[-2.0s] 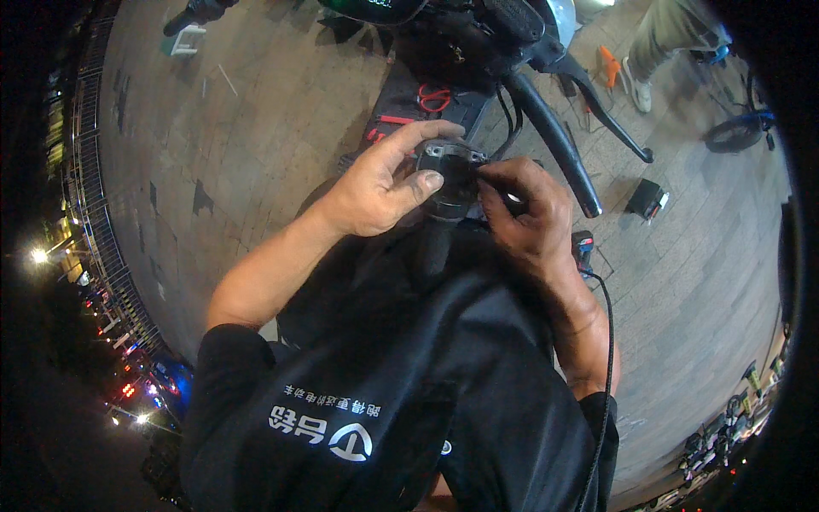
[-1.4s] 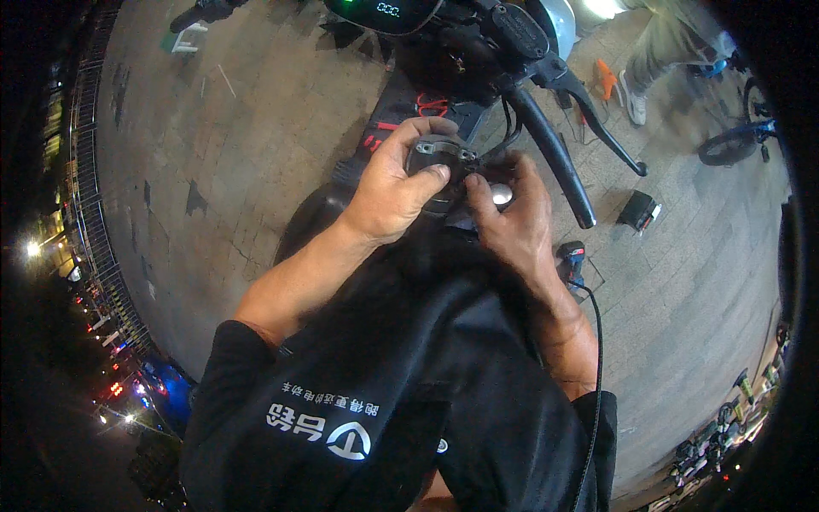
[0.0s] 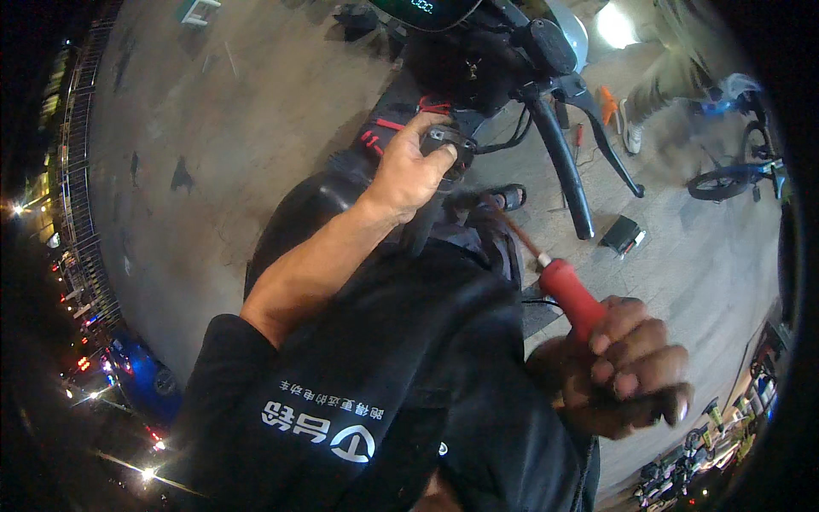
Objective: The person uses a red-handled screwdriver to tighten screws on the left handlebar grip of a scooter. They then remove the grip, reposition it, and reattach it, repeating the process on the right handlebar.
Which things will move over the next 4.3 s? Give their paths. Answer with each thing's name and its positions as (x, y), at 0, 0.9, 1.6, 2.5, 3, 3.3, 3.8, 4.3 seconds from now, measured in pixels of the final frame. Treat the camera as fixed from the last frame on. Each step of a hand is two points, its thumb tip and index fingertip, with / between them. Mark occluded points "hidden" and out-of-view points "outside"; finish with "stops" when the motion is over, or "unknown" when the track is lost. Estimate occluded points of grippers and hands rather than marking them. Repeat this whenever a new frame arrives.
black throttle grip with switch housing: (442, 166) (456, 150) (462, 144) (449, 136) (443, 132) (441, 137) (436, 137) (439, 147)
large red-handled screwdriver: (567, 291) (529, 234) (516, 241) (524, 225) (504, 219) (502, 219) (507, 216) (540, 227)
left hand: (458, 149)/(459, 125) (465, 154)/(465, 126) (466, 150)/(463, 124) (451, 141)/(449, 113) (447, 135)/(446, 113) (446, 140)/(444, 116) (439, 135)/(439, 114) (443, 144)/(439, 122)
right hand: (602, 384)/(661, 372) (606, 379)/(660, 346) (559, 335)/(596, 296) (529, 280)/(570, 242) (523, 272)/(555, 235) (522, 271)/(550, 234) (507, 270)/(550, 236) (544, 272)/(578, 259)

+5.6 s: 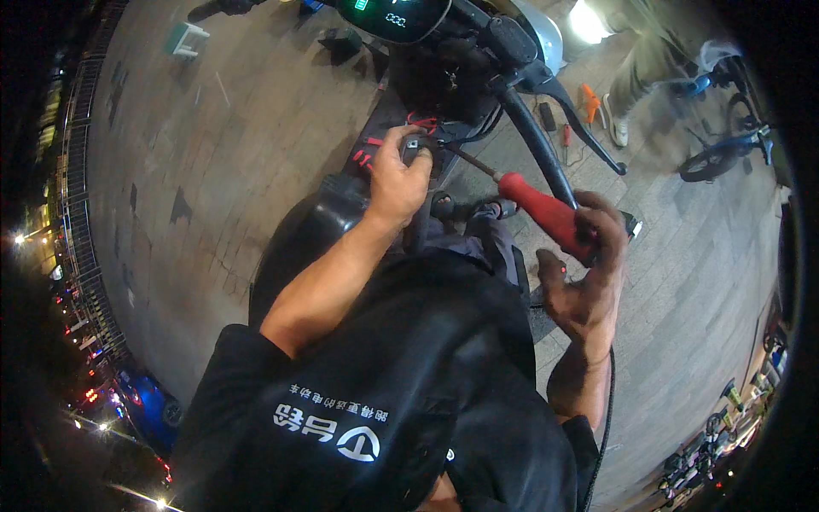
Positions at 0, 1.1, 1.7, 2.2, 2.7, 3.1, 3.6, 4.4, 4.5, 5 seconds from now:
black throttle grip with switch housing: (422, 159) (418, 155) (420, 149) (422, 167) (426, 151) (424, 149) (429, 147) (434, 183) (435, 184) (457, 184)
large red-handled screwdriver: (535, 206) (537, 212) (538, 212) (535, 232) (494, 213) (483, 204) (442, 183) (536, 237) (537, 256) (481, 225)
left hand: (428, 151)/(422, 132) (418, 146)/(415, 123) (419, 142)/(416, 119) (428, 148)/(426, 123) (428, 148)/(429, 126) (429, 147)/(428, 124) (434, 148)/(429, 124) (430, 156)/(434, 122) (435, 158)/(439, 125) (454, 169)/(451, 135)
right hand: (553, 254)/(579, 213) (556, 255)/(597, 226) (557, 258)/(601, 237) (559, 284)/(601, 261) (536, 275)/(570, 245) (520, 274)/(557, 242) (499, 269)/(542, 231) (562, 320)/(586, 303) (503, 258)/(523, 236) (455, 240)/(473, 226)

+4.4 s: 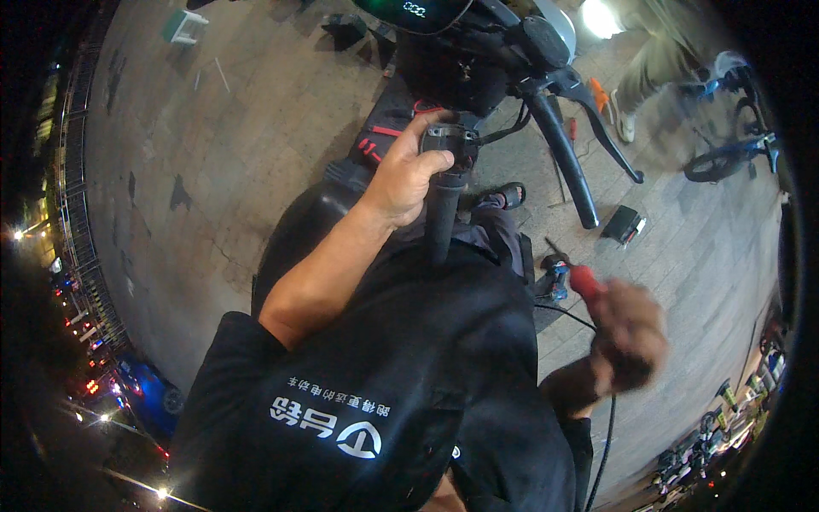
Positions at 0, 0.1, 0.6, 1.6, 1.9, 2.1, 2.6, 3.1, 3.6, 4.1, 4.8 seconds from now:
black throttle grip with switch housing: (445, 182) (446, 182) (468, 183) (497, 209) (488, 197) (494, 180) (481, 185) (506, 214) (540, 221) (561, 225) (550, 238)
large red-handled screwdriver: (586, 284) (562, 274) (496, 230) (505, 204) (427, 210) (402, 212) (390, 199) stops
left hand: (443, 154)/(445, 117) (448, 156)/(450, 120) (466, 168)/(463, 131) (502, 198)/(509, 158) (492, 197)/(504, 152) (498, 199)/(508, 150) (490, 189)/(488, 152) (471, 185)/(501, 170) (519, 206)/(531, 179) (547, 223)/(545, 175) (538, 236)/(531, 177)
right hand: (578, 330)/(602, 314) (518, 262)/(538, 240) (467, 240)/(483, 225) (549, 209)/(537, 206) (446, 222)/(445, 217) (415, 220)/(415, 212) (444, 219)/(446, 210) (531, 250)/(526, 243) (557, 272)/(550, 246) (589, 264)/(573, 241) (573, 283)/(564, 257)

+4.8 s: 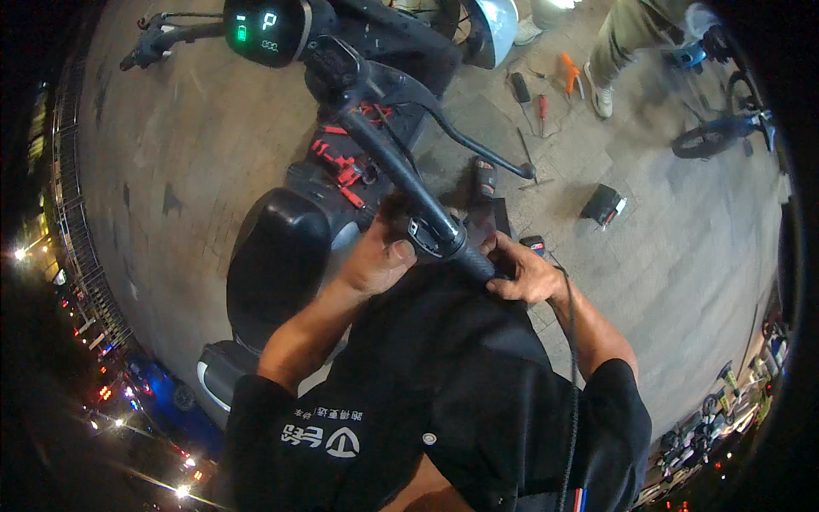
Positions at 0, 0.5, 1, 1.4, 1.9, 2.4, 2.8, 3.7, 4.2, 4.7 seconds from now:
black throttle grip with switch housing: (448, 243) (443, 239) (441, 229) (456, 228) (392, 203) (361, 189) (353, 186) (425, 231) (447, 239) (450, 234)
left hand: (408, 247)/(417, 182) (413, 246)/(419, 184) (439, 248)/(433, 186) (457, 257)/(462, 189) (371, 218)/(414, 177) (333, 201)/(374, 185) (327, 194)/(368, 179) (388, 217)/(417, 191) (385, 212)/(419, 190) (395, 235)/(422, 196)
right hand: (489, 288)/(481, 259) (465, 268)/(469, 232) (496, 200)/(482, 201) (454, 186)/(455, 182) (396, 136)/(400, 133) (385, 128)/(385, 121) (375, 123)/(376, 116) (497, 197)/(503, 172) (468, 190)/(462, 175) (463, 260)/(468, 213)

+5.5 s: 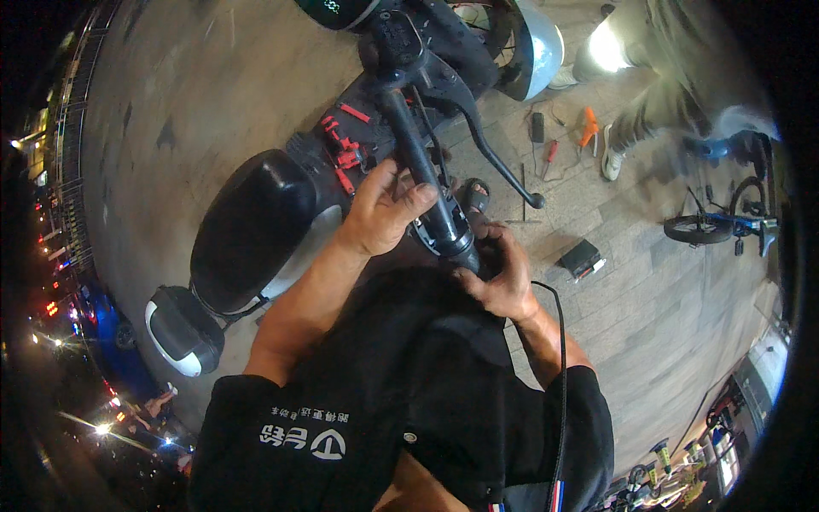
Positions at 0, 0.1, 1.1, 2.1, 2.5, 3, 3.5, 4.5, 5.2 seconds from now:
black throttle grip with switch housing: (453, 241) (451, 244) (412, 230) (438, 261) (431, 251) (439, 260) stops
left hand: (431, 189)/(433, 161) (430, 189)/(432, 161) (414, 220)/(417, 179) (392, 249)/(405, 193) (408, 251)/(417, 193) (446, 241)/(443, 204) (435, 232)/(440, 210) (427, 238)/(435, 219) (427, 224)/(429, 217)
right hand: (454, 274)/(472, 232) (453, 277)/(472, 234) (391, 69)/(376, 90) (394, 85)/(389, 80) (406, 86)/(394, 88) (417, 78)/(412, 73) (395, 70)/(370, 81) (395, 86)/(384, 95) (385, 93)/(403, 97)

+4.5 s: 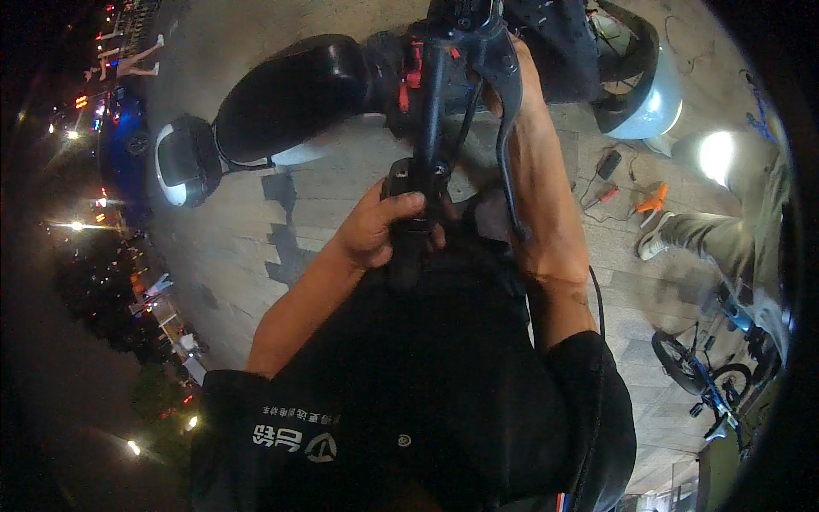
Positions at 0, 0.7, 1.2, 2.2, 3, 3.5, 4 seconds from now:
black throttle grip with switch housing: (412, 218) (416, 216) (418, 216) (419, 214) (430, 162) (447, 147) (443, 130)
left hand: (417, 193)/(441, 180) (422, 181)/(435, 174) (403, 170)/(440, 173) (366, 162)/(440, 170) (383, 104)/(464, 128) (400, 85)/(474, 109) (395, 64)/(468, 92)
right hand: (484, 38)/(468, 40) (469, 38)/(486, 52) (475, 28)/(471, 39) (489, 24)/(472, 19) (498, 23)/(470, 33) (470, 44)/(465, 35) (464, 45)/(460, 46)

